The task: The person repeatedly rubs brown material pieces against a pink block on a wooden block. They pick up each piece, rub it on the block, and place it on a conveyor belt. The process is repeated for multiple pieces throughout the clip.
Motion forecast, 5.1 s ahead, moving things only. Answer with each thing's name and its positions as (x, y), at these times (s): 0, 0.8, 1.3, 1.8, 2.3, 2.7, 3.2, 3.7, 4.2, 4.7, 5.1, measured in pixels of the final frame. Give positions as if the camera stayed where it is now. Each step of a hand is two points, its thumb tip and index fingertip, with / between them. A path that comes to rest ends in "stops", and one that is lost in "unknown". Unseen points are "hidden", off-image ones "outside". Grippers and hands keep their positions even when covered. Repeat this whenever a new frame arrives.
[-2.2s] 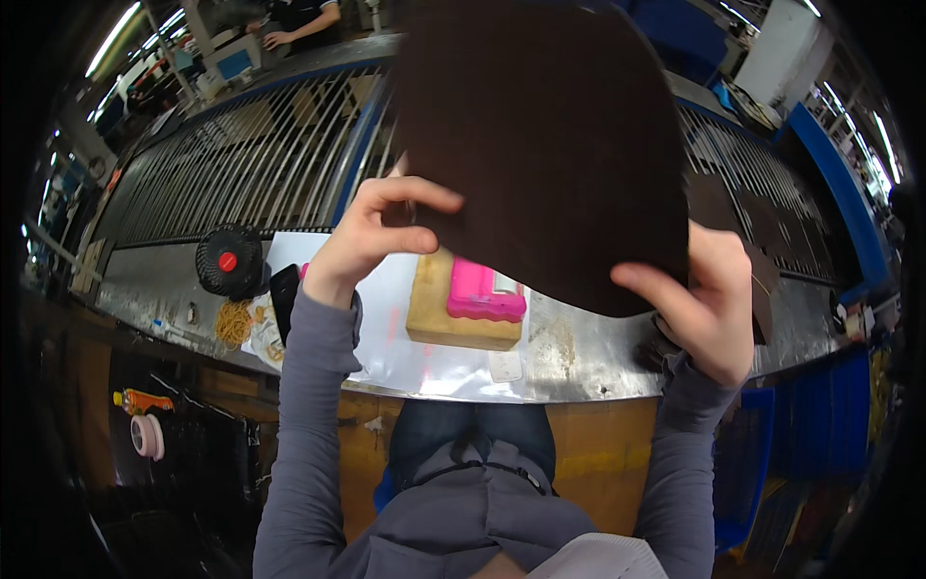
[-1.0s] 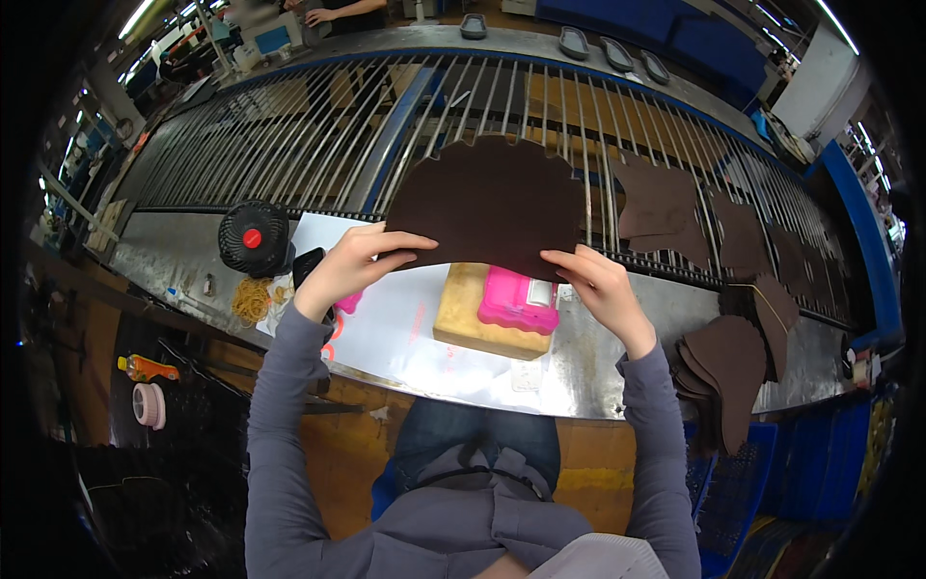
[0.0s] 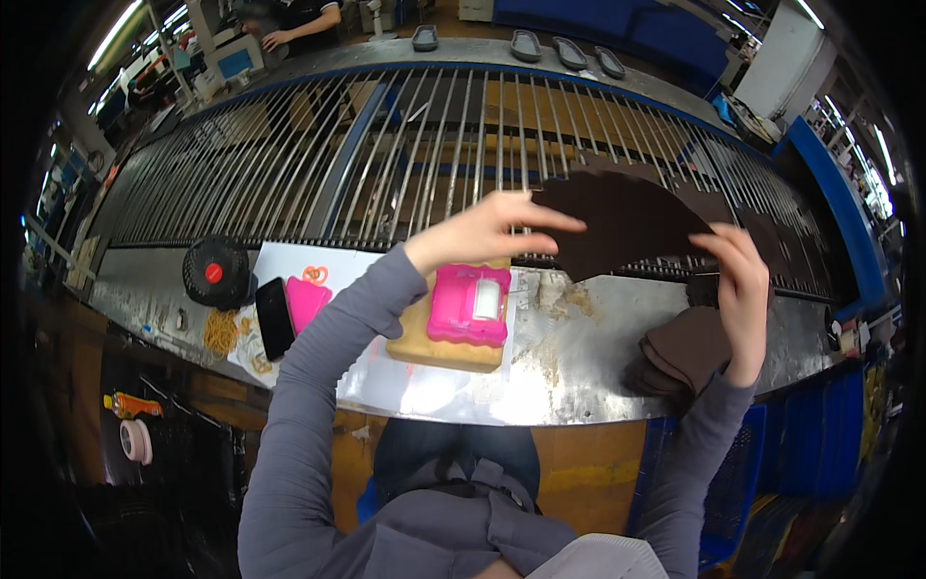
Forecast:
brown scalloped material piece: (615, 221) (525, 180) (527, 187) (529, 189) (529, 189) (529, 189) (529, 189) (529, 189) hidden hidden hidden
brown scalloped material piece: (692, 345) (692, 345) (701, 364) (667, 200) (418, 196) (402, 210) (518, 258) (624, 269) (546, 187) (550, 206) (550, 206)
left hand: (552, 253)/(579, 229) (491, 184)/(495, 169) (481, 181)/(478, 170) (495, 252)/(520, 232) (347, 260)/(364, 238) (335, 269)/(352, 249) (429, 283)/(457, 273) (522, 289)/(559, 287) (494, 200)/(502, 191) (476, 219)/(482, 216) (408, 233)/(419, 223)
right hand: (722, 264)/(702, 237) (732, 390)/(743, 378) (713, 425)/(729, 421) (723, 313)/(733, 287) (509, 273)/(488, 250) (493, 280)/(470, 259) (561, 315)/(552, 300) (677, 333)/(672, 321) (597, 220)/(595, 209) (611, 242)/(614, 231) (720, 391)/(738, 384)

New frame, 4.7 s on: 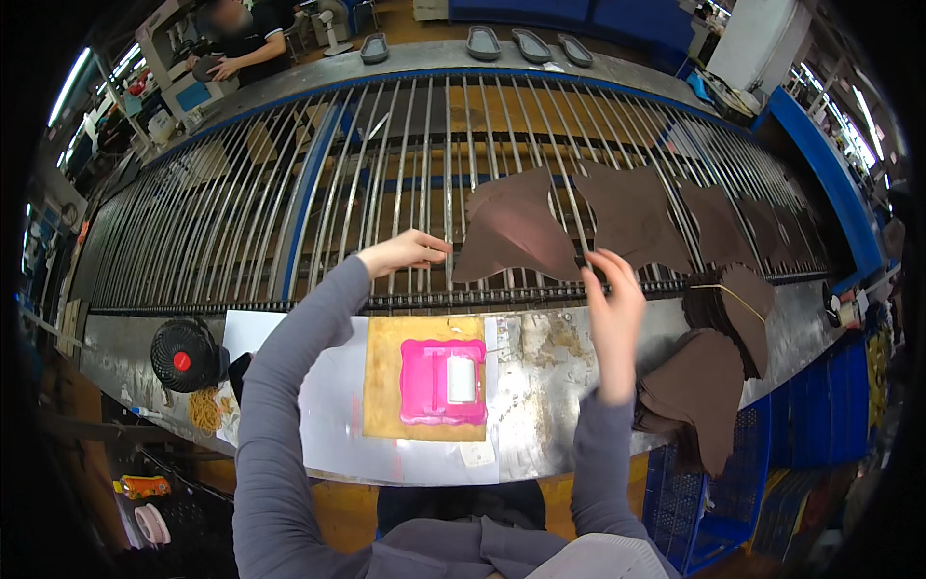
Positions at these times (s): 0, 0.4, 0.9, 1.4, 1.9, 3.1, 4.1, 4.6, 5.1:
brown scalloped material piece: (697, 384) (697, 368) (704, 362) (494, 343) (340, 305) (550, 356) (491, 187) (539, 175) (544, 193)
left hand: (443, 257)/(451, 250) (364, 302)/(377, 284) (373, 390)/(388, 364) (365, 413)/(378, 382) (289, 363)/(295, 346) (427, 364)/(465, 359) (405, 174)/(437, 154) (302, 321)/(305, 298) (320, 368)/(325, 346)
right hand: (598, 277)/(600, 262) (724, 406)/(742, 395) (735, 386)/(752, 375) (684, 380)/(711, 326) (464, 350)/(429, 323) (582, 387)/(579, 376) (543, 152)/(532, 134) (558, 192)/(566, 180) (594, 163)/(593, 161)

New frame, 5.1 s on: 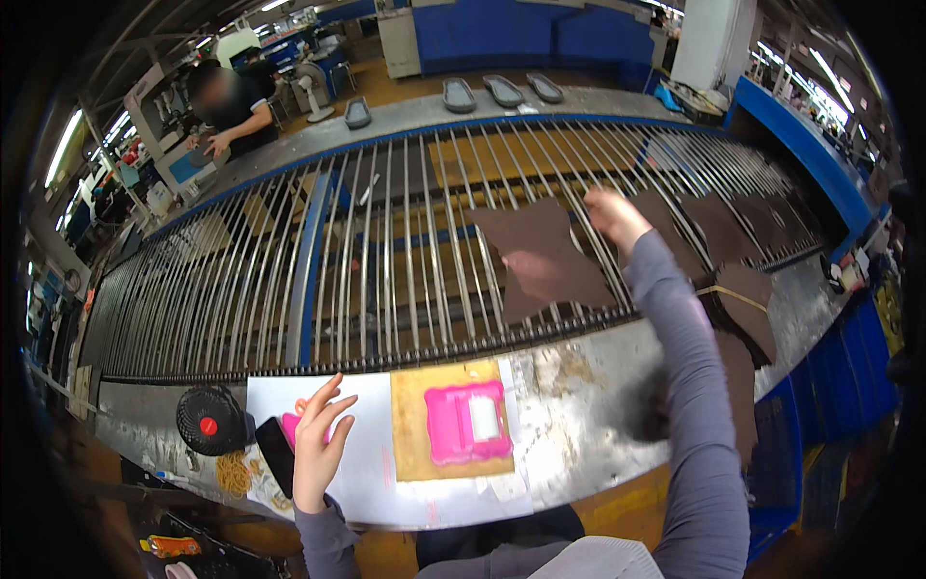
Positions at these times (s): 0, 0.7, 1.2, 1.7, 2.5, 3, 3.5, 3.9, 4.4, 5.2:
brown scalloped material piece: (735, 384) (714, 386) (721, 389) (704, 440) (374, 380) (382, 386) (516, 400) (617, 395) (592, 283) (574, 240)
left hand: (356, 419)/(359, 398) (390, 476)/(400, 461) (393, 495)/(401, 477) (436, 464)/(446, 453) (337, 441)/(348, 416) (344, 439)/(357, 416) (430, 421)/(459, 405) (508, 404)/(557, 392) (498, 292)/(522, 263) (308, 427)/(303, 409)
right hand: (595, 197)/(594, 195) (736, 405)/(755, 394) (735, 406)/(755, 397) (711, 436)/(716, 407) (494, 397)/(455, 381) (497, 397)/(459, 388) (581, 398)/(562, 390) (668, 400)/(656, 388) (647, 268)/(632, 228) (593, 264)/(605, 251)

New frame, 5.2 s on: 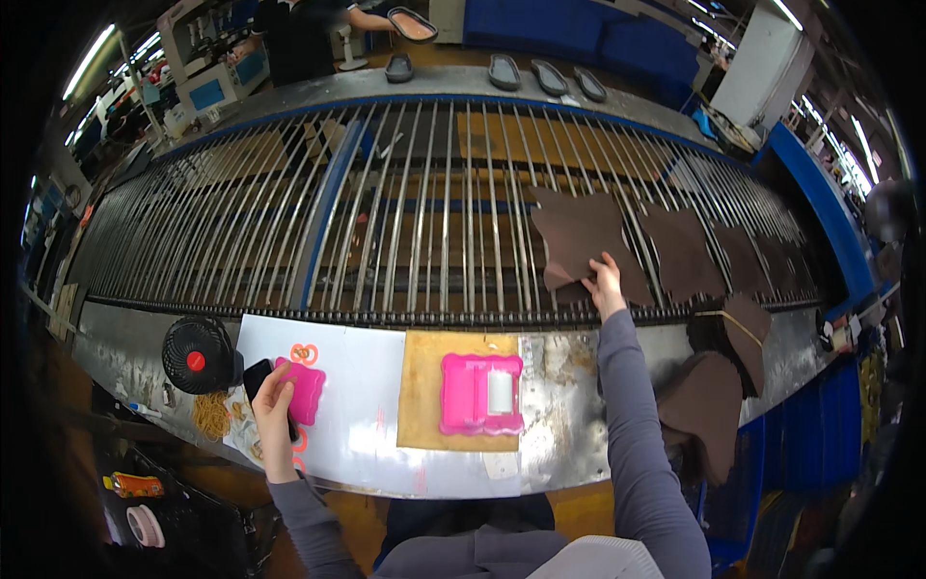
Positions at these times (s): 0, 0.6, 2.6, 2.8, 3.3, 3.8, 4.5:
brown scalloped material piece: (579, 234) (614, 261) stops
brown scalloped material piece: (703, 402) (695, 391) (392, 346) (417, 341) (562, 364) (636, 323) (509, 214)
left hand: (291, 384)/(287, 364) (316, 406)/(315, 384) (325, 400)/(337, 375) (347, 391)/(365, 369) (448, 381)/(488, 372) (552, 359)/(578, 329) (465, 230)/(467, 204)
right hand: (590, 261)/(603, 251) (718, 416)/(733, 410) (489, 377)/(467, 357) (512, 370)/(492, 353) (580, 391)/(578, 380) (728, 355)/(715, 336) (717, 359)/(712, 337)

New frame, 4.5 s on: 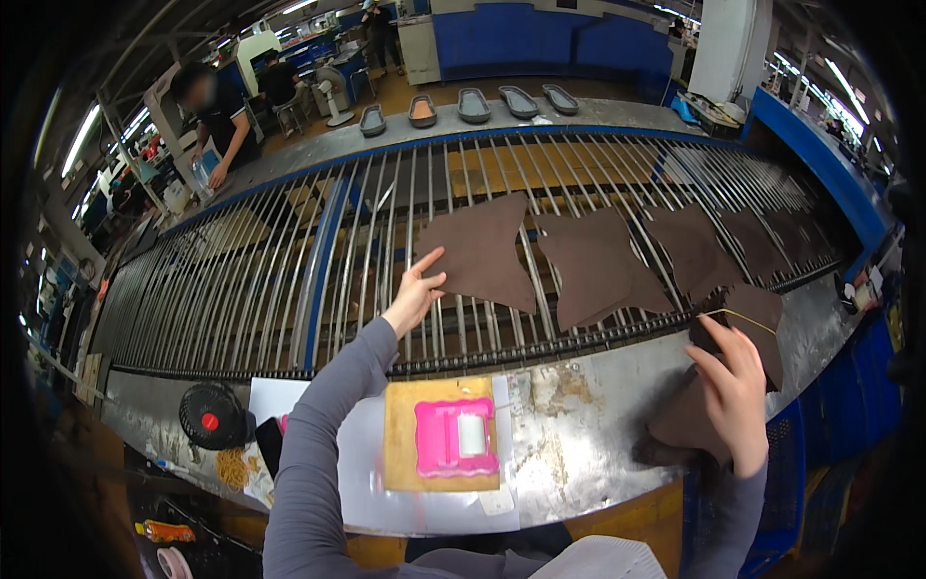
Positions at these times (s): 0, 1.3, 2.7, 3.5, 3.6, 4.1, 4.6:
brown scalloped material piece: (480, 253) (447, 371) (447, 371) (447, 371) (447, 371) hidden hidden
brown scalloped material piece: (687, 420) (714, 329) (420, 373) (589, 322) (562, 277) (495, 292) (489, 321)
left hand: (444, 276)/(443, 249) (407, 419)/(428, 399) (359, 433)/(380, 418) (513, 385)/(552, 361) (492, 342)/(518, 317) (454, 326)/(465, 310) (394, 408)/(401, 387)
right hand: (709, 370)/(699, 349) (765, 412)/(771, 380) (512, 417)/(486, 409) (683, 374)/(677, 361) (645, 332)/(641, 315) (552, 316)/(553, 306) (739, 404)/(757, 391)

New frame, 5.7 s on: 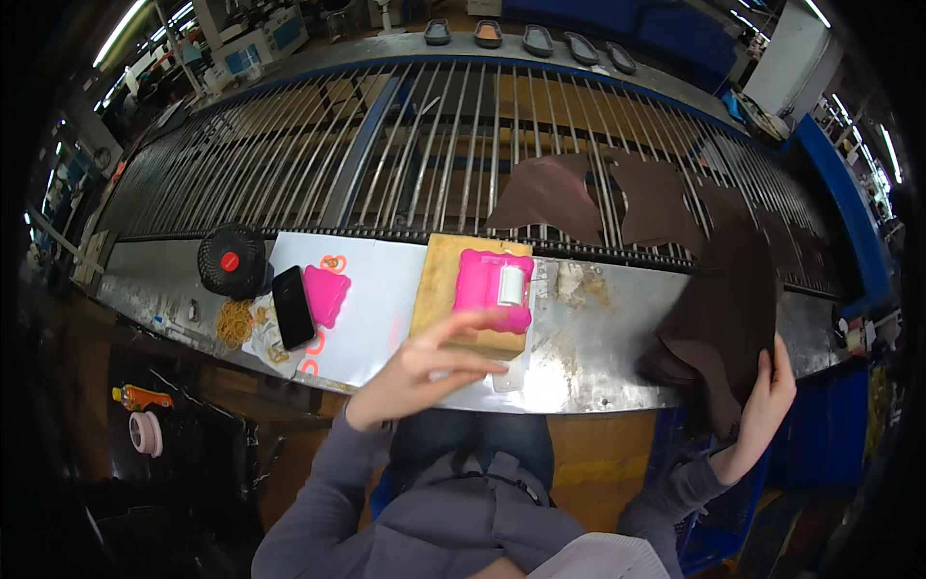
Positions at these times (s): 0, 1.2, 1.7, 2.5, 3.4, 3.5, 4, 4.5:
brown scalloped material piece: (731, 289) (422, 199) (535, 243) (689, 254) (561, 154) (553, 164) (574, 159) (574, 159)
left hand: (482, 375)/(503, 367) (347, 262)/(365, 243) (440, 263)/(468, 252) (577, 233)/(621, 228) (308, 248)/(317, 234) (308, 268)/(315, 254) (375, 306)/(384, 291) (396, 328)/(410, 311)
right hand: (767, 354)/(773, 329) (508, 263)/(481, 232) (573, 300)/(567, 277) (724, 303)/(760, 249) (573, 170)/(579, 165) (567, 175)/(573, 172) (689, 193)/(688, 181) (725, 370)/(737, 374)

